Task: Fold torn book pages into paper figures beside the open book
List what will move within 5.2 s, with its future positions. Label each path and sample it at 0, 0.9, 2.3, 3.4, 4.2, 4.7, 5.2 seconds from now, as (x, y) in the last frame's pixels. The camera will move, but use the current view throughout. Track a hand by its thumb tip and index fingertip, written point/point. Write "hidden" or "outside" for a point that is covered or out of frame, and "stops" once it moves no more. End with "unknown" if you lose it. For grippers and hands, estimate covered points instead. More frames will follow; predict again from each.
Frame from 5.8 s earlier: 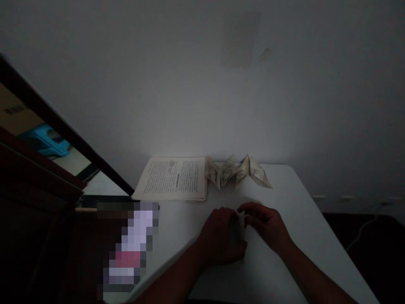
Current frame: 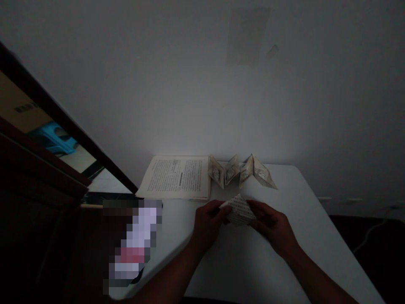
partly folded printed book page: (239, 209) (239, 216) (236, 221) (237, 219) (235, 217) (233, 216) (234, 222)
left hand: (230, 207)/(232, 208) (234, 211)/(235, 214) (240, 222)/(238, 215) (237, 220)/(237, 216) (238, 220)/(237, 213) (242, 221)/(239, 220) (247, 227)/(246, 222)
right hand: (250, 224)/(247, 203) (250, 217)/(243, 213) (246, 223)/(244, 224) (247, 223)/(246, 216) (247, 217)/(250, 217) (245, 222)/(245, 215) (247, 226)/(243, 223)

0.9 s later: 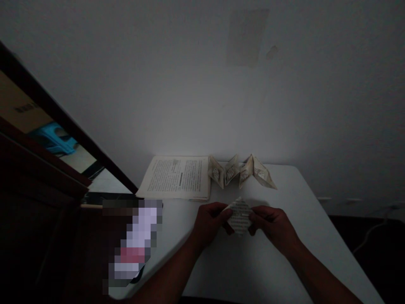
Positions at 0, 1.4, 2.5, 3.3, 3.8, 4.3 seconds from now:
left hand: (233, 211)/(235, 213) (239, 221)/(237, 215) (237, 219)/(237, 216) (238, 219)/(237, 213) (242, 221)/(238, 220) (246, 227)/(246, 222)
right hand: (250, 217)/(243, 213) (245, 223)/(244, 224) (246, 223)/(245, 216) (247, 217)/(249, 216) (245, 221)/(245, 215) (247, 226)/(243, 223)

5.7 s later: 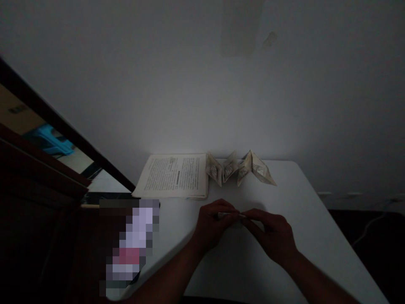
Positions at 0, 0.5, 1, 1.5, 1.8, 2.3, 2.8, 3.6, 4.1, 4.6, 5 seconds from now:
partly folded printed book page: (232, 217) (242, 231) (244, 233) (245, 231) (247, 228) (247, 225) (245, 218) (239, 235) (241, 231) (242, 230) (243, 229)
left hand: (240, 216)/(241, 215) (238, 215)/(242, 223) (238, 218)/(234, 230) (240, 224)/(234, 228) (239, 225)/(228, 232) (238, 223)/(237, 212) (234, 219)/(234, 210) (239, 220)/(239, 224) (237, 217)/(237, 221) stops
right hand: (243, 221)/(239, 219) (248, 217)/(247, 220) (249, 217)/(250, 220) (249, 215)/(251, 219) (252, 214)/(253, 217) (253, 210)/(254, 213) (256, 208)/(256, 210) (244, 222)/(244, 227) (246, 217)/(246, 221) (245, 217)/(244, 221) (248, 215)/(246, 219)

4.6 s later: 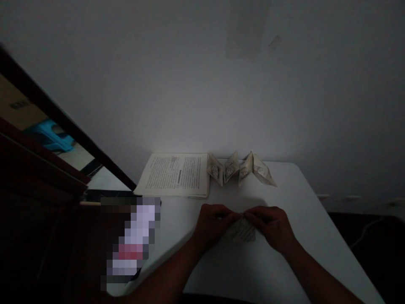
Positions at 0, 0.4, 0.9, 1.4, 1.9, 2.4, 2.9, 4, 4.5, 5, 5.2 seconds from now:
partly folded printed book page: (242, 230) (244, 228) (247, 221) (250, 233) (233, 213) (229, 208) (229, 210) (231, 214) (236, 216) (241, 222) (240, 227)
left hand: (239, 215)/(238, 220) (239, 214)/(236, 222) (239, 215)/(233, 228) (240, 227)/(248, 214) (238, 216)/(237, 216) (242, 217)/(238, 218) (241, 218)/(236, 220) (243, 223)/(238, 223) (240, 220)/(237, 219) (243, 223)/(242, 224) (242, 220)/(239, 222)
right hand: (246, 217)/(244, 221) (249, 214)/(247, 219) (253, 209)/(252, 211) (251, 214)/(250, 220) (251, 209)/(243, 219) (242, 221)/(244, 233) (241, 226)/(247, 238) (240, 232)/(248, 240) (248, 219)/(247, 220) (247, 226)/(244, 228) (249, 226)/(244, 229)

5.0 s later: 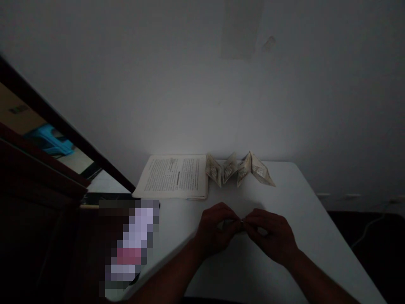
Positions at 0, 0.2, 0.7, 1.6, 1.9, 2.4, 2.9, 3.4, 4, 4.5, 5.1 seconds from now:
partly folded printed book page: (239, 223) (239, 228) (240, 229) (245, 230) (244, 229) (246, 221) (246, 220) (242, 231) stops
left hand: (242, 224)/(240, 225) (241, 221)/(237, 223) (243, 223)/(237, 226) (241, 225)/(225, 234) (242, 227)/(230, 238) (236, 220)/(225, 230) (235, 219)/(225, 230) (238, 216)/(230, 230) (236, 219)/(235, 224) (239, 218)/(237, 226) (234, 212)/(223, 228)
right hand: (246, 227)/(242, 229) (247, 227)/(243, 230) (244, 221)/(245, 228) (248, 216)/(252, 225) (247, 215)/(251, 225) (252, 212)/(256, 221) (253, 211)/(256, 219) (244, 220)/(250, 229) (242, 220)/(246, 228) (242, 219)/(246, 228) (244, 216)/(245, 224)

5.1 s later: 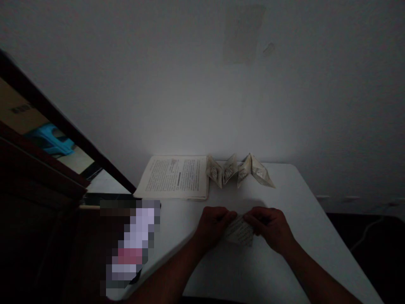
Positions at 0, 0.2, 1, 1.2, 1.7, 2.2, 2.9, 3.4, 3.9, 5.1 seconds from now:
partly folded printed book page: (240, 231) (241, 227) (240, 218) (244, 214) (241, 206) (241, 207) (238, 214) (238, 215) (240, 217) (240, 222)
left hand: (235, 212)/(223, 228) (238, 217)/(228, 230) (236, 214)/(235, 229) (233, 216)/(234, 207) (233, 217)/(235, 213) (232, 212)/(232, 217) (233, 208)/(238, 222) (236, 210)/(244, 219) (237, 215)/(247, 216) (239, 219)/(230, 234)
right hand: (245, 217)/(246, 224) (247, 213)/(247, 220) (248, 212)/(246, 213) (251, 209)/(250, 211) (255, 209)/(251, 200) (252, 209)/(252, 213) (243, 218)/(251, 219) (242, 215)/(235, 219) (245, 215)/(235, 216) (246, 215)/(246, 232)

